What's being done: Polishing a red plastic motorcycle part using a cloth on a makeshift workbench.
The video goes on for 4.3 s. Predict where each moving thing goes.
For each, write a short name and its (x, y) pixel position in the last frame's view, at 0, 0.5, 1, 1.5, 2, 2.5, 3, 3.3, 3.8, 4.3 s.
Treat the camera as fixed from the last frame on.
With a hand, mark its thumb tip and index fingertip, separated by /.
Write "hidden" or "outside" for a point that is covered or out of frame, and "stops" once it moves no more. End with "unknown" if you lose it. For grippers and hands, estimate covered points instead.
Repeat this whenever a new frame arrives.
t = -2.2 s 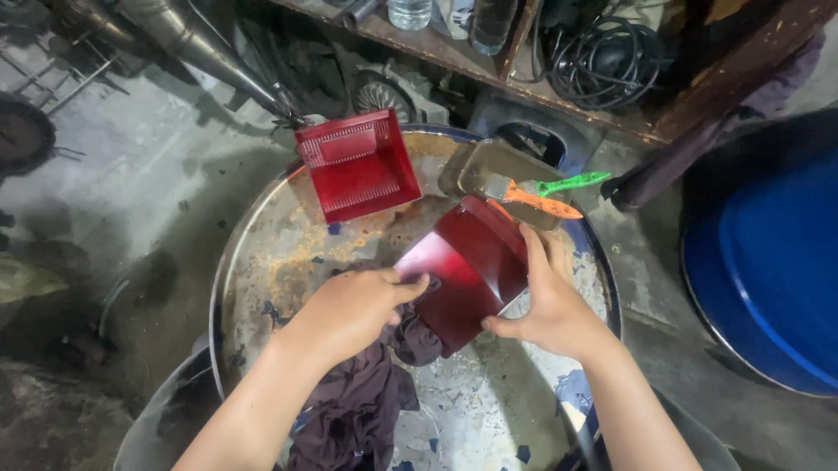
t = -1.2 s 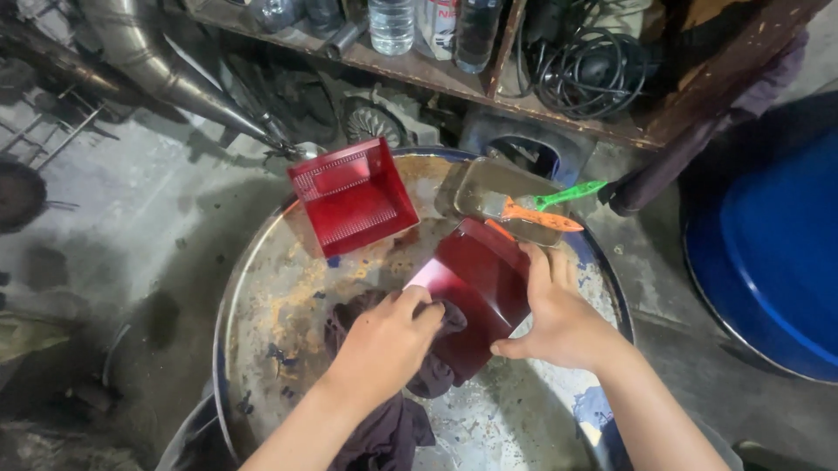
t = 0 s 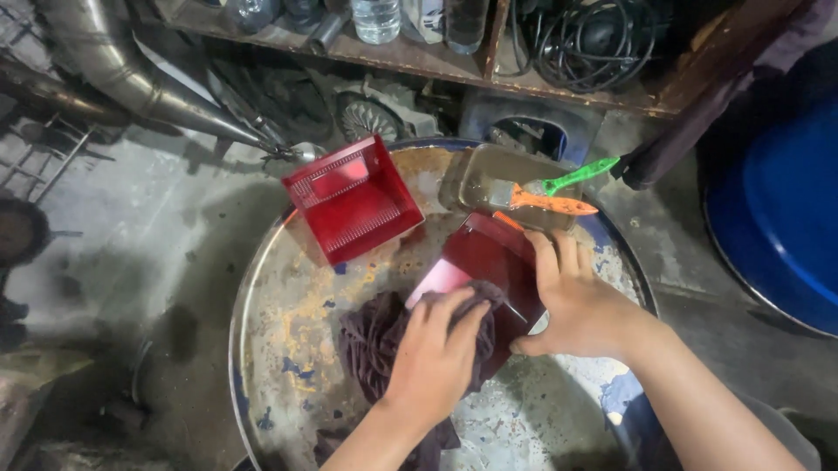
left hand: (470, 322)/(480, 299) (432, 326)/(461, 299) (453, 315)/(478, 280) (446, 310)/(469, 279) (448, 322)/(481, 288) (464, 337)/(484, 319) (459, 360)/(483, 355) (432, 353)/(455, 343) (440, 382)/(470, 375) (435, 372)/(468, 364)

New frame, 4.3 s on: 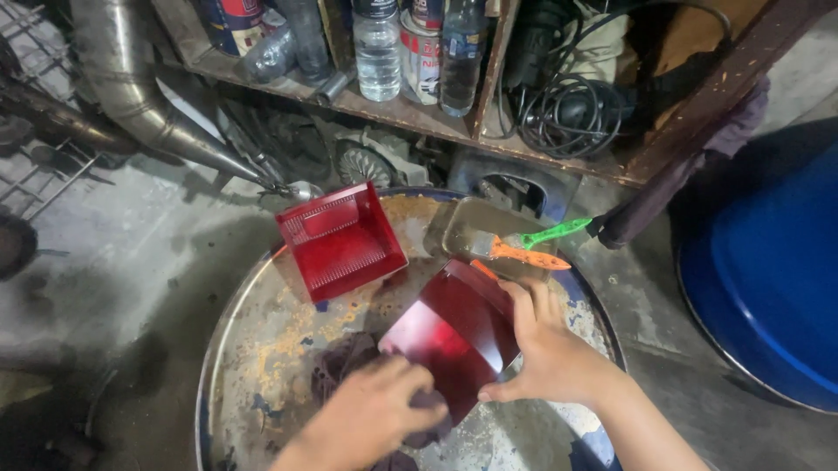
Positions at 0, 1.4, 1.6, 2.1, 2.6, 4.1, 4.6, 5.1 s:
left hand: (406, 418)/(440, 412) (411, 383)/(409, 368) (423, 408)/(447, 399) (445, 404)/(459, 402) (437, 428)/(437, 407) (445, 377)/(478, 350) (414, 370)/(465, 343) (398, 369)/(433, 328)

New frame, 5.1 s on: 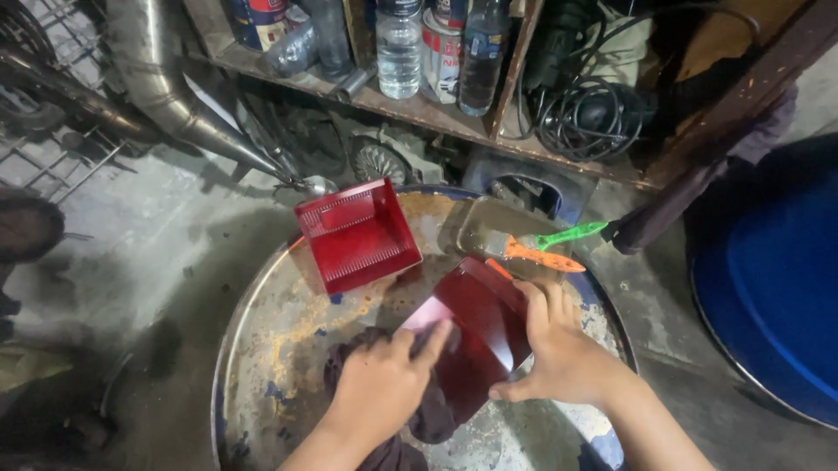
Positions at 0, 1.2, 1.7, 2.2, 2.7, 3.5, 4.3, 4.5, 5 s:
left hand: (409, 364)/(445, 325) (438, 438)/(449, 416) (440, 426)/(450, 421) (445, 409)/(443, 409) (454, 420)/(462, 406) (433, 376)/(442, 367) (429, 357)/(423, 349) (440, 391)/(461, 372) (477, 395)/(481, 382)

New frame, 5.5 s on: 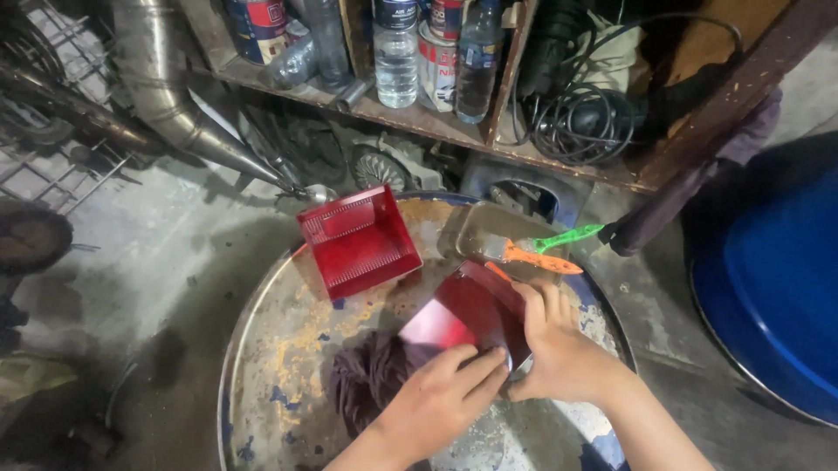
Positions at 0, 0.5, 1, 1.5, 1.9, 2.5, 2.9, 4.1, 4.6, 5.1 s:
dark purple cloth: (389, 392) (390, 398) (388, 396) (382, 394) (382, 394) (384, 412) (383, 402) (390, 403) stops
left hand: (485, 375)/(501, 365) (495, 389)/(508, 375) (438, 375)/(465, 352) (461, 404)/(478, 391) (449, 427)/(460, 422) (425, 393)/(432, 394) (442, 398)/(462, 388) (440, 379)/(470, 360) (451, 358)/(451, 333) (463, 348)/(477, 326)
right hand: (507, 395)/(511, 289) (514, 395)/(512, 291) (489, 400)/(511, 289) stops

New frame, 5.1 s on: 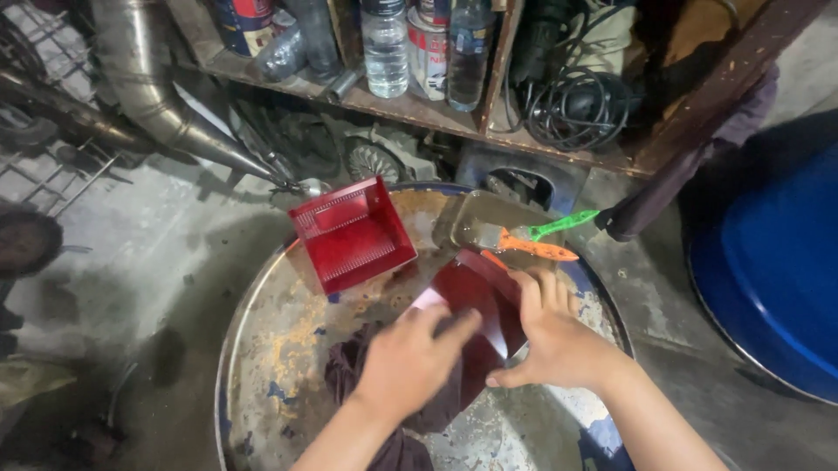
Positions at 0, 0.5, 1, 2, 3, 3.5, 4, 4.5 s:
dark purple cloth: (392, 392) (393, 390) (391, 399) (388, 393) (385, 408) (384, 401) (382, 409) (382, 409)
left hand: (459, 338)/(472, 315) (440, 330)/(439, 314) (428, 357)/(444, 347) (448, 339)/(460, 320) (401, 345)/(399, 342) (446, 375)/(449, 374) (405, 367)/(422, 360) (416, 354)/(425, 348)

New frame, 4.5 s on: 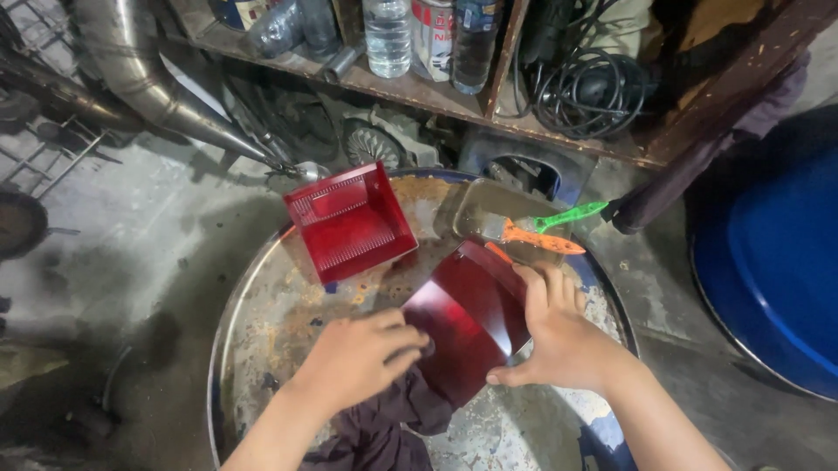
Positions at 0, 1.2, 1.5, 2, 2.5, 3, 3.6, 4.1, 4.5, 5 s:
dark purple cloth: (381, 406) (385, 382) (387, 386) (388, 385) (387, 388) (381, 384) (384, 393) stops
left hand: (416, 350)/(426, 343) (471, 376)/(506, 351) (430, 314)/(458, 288) (449, 325)/(462, 292) (448, 328)/(461, 313) (465, 382)/(479, 368) (440, 374)/(453, 377) (445, 375)/(457, 366) (446, 403)/(449, 399) (458, 401)/(462, 391)
right hand: (487, 384)/(515, 268) (507, 382)/(513, 269) (485, 384)/(514, 272) stops

